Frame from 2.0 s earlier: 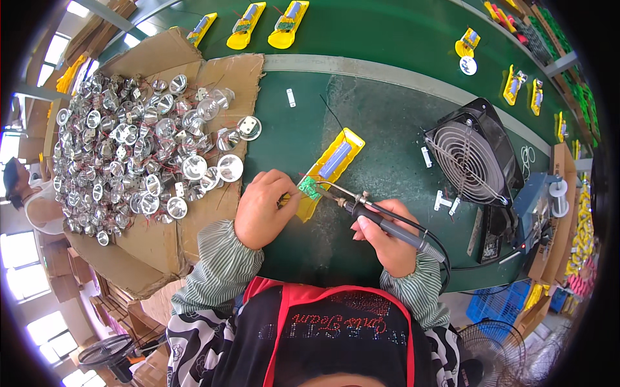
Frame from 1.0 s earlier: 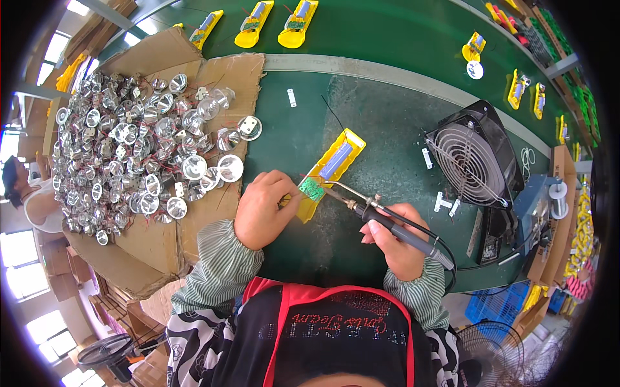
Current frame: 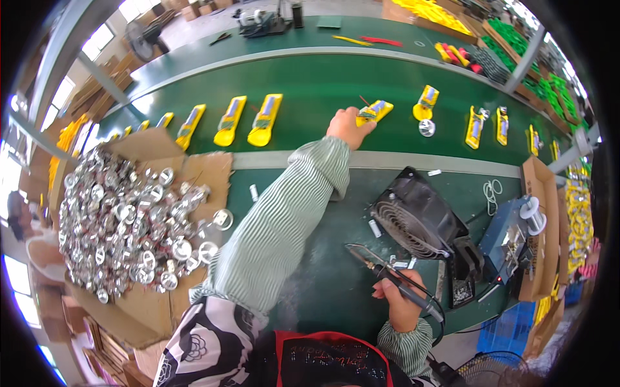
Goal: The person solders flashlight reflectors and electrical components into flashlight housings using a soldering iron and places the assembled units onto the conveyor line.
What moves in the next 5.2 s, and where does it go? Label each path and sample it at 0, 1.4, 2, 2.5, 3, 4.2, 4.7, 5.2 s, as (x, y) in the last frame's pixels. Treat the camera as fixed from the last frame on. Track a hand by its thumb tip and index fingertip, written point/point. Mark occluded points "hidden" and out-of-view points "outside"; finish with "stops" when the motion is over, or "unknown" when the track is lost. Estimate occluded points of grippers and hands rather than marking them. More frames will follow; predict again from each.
soldering iron: (399, 283) (383, 300) (373, 303) (368, 305) (367, 308) (343, 306) (350, 307) (352, 310)
yellow flashlight housing: (374, 113) (359, 154) stops
silver reflector with wires: hidden hidden (194, 258) (209, 270) hidden hidden hidden hidden
left hand: (373, 131)/(357, 115) (223, 265)/(217, 257) (187, 227)/(190, 220) (224, 290)/(227, 284) (238, 269)/(241, 264) (272, 287)/(269, 287) stops
right hand: (386, 281)/(392, 275) (370, 300)/(377, 290) (358, 304)/(364, 294) (352, 304)/(359, 294) (347, 307)/(353, 296) (323, 307)/(326, 298) (329, 307)/(334, 297) (333, 310)/(337, 299)

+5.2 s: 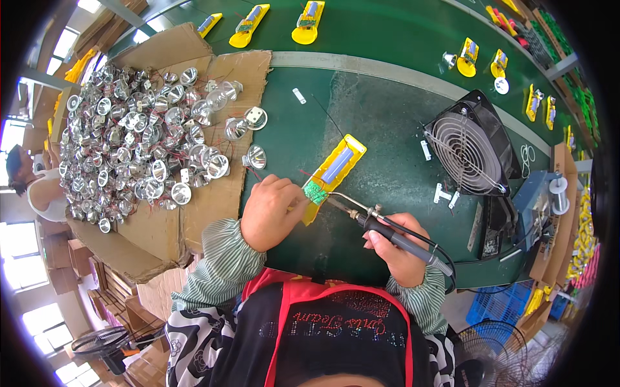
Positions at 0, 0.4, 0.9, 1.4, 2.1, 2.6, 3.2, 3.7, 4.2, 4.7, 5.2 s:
soldering iron: (395, 238) (395, 235) (387, 229) (381, 227) (400, 230) (431, 229) (443, 223) (443, 222) (439, 235) (423, 245) (406, 250)
yellow flashlight housing: (329, 177) (329, 177) (329, 177) (329, 177) (329, 177) (340, 136) (469, 58) stops
yellow flashlight housing: (308, 22) (308, 22) (308, 22) (308, 22) (308, 22) (308, 22) (308, 22) (352, 14) (338, 180) (332, 186) (332, 186)
silver reflector with wires: hidden (278, 210) hidden hidden hidden hidden (457, 75) stops
left hand: (302, 203)/(297, 205) (276, 204)/(279, 196) (300, 198)/(296, 194) unknown
right hand: (375, 235)/(379, 222) (372, 233)/(378, 221) (364, 228)/(370, 216) (357, 226)/(363, 215) (379, 226)/(385, 216) (411, 223)/(416, 212) (427, 212)/(432, 206) (425, 213)/(431, 204) (424, 228)/(430, 219) (404, 239)/(411, 228) (384, 246)/(390, 234)

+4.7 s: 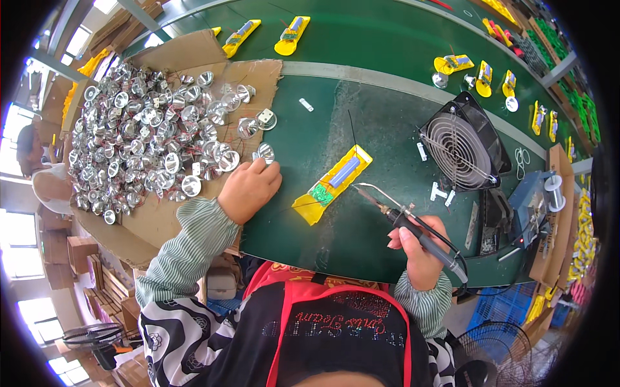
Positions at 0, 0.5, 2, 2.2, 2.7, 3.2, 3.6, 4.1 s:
soldering iron: (420, 237) (405, 242) (398, 240) (399, 239) (400, 237) (389, 232) (384, 230) (397, 231)
silver reflector with wires: (263, 155) hidden hidden (290, 217) (290, 218) hidden hidden hidden
left hand: (268, 188)/(272, 180) (303, 202)/(300, 198) (302, 211)/(300, 207) (289, 221)/(289, 212) (297, 202)/(296, 201) (307, 203)/(304, 199) (306, 205)/(304, 201) unknown
right hand: (402, 231)/(409, 221) (384, 238)/(390, 227) (375, 237)/(379, 226) (376, 235)/(382, 226) (378, 233)/(384, 224) (369, 229)/(374, 219) (365, 228)/(368, 217) (375, 227)/(381, 217)

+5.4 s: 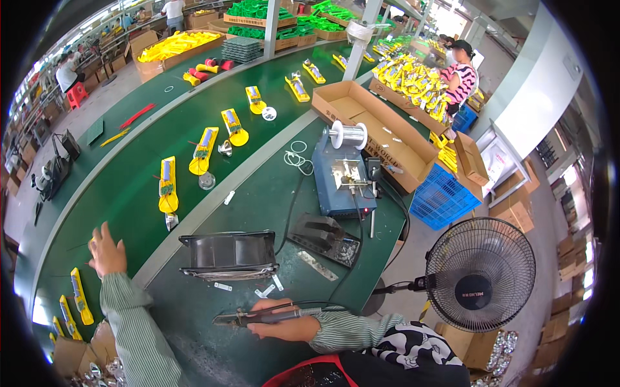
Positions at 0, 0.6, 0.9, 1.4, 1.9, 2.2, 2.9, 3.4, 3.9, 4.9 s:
soldering iron: (271, 315) (279, 332) (287, 337) (288, 348) (286, 350) (284, 351) (268, 363) (255, 366) (255, 365) (260, 365)
yellow flashlight housing: (81, 295) (132, 308) (189, 367) (204, 371) stops
left hand: (118, 244)/(101, 222) (150, 333)/(141, 312) (220, 384)/(208, 369) outside outside outside outside outside outside outside
right hand: (252, 328)/(253, 325) (263, 347)/(260, 337) (271, 348)/(269, 339) (272, 358)/(268, 348) unknown

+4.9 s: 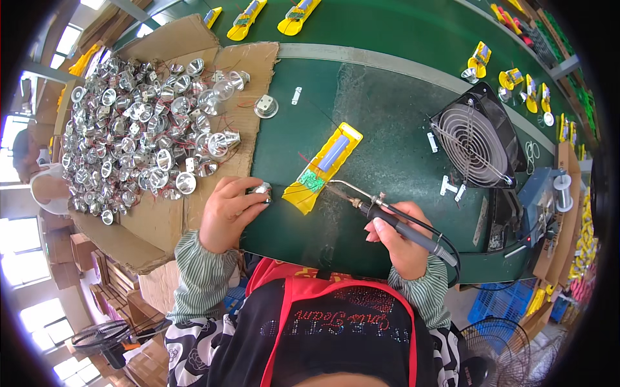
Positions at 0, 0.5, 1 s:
silver reflector with wires: (262, 191) (289, 220) hidden
left hand: (259, 205)/(262, 192) (298, 193)/(295, 190) (300, 193)/(297, 190)

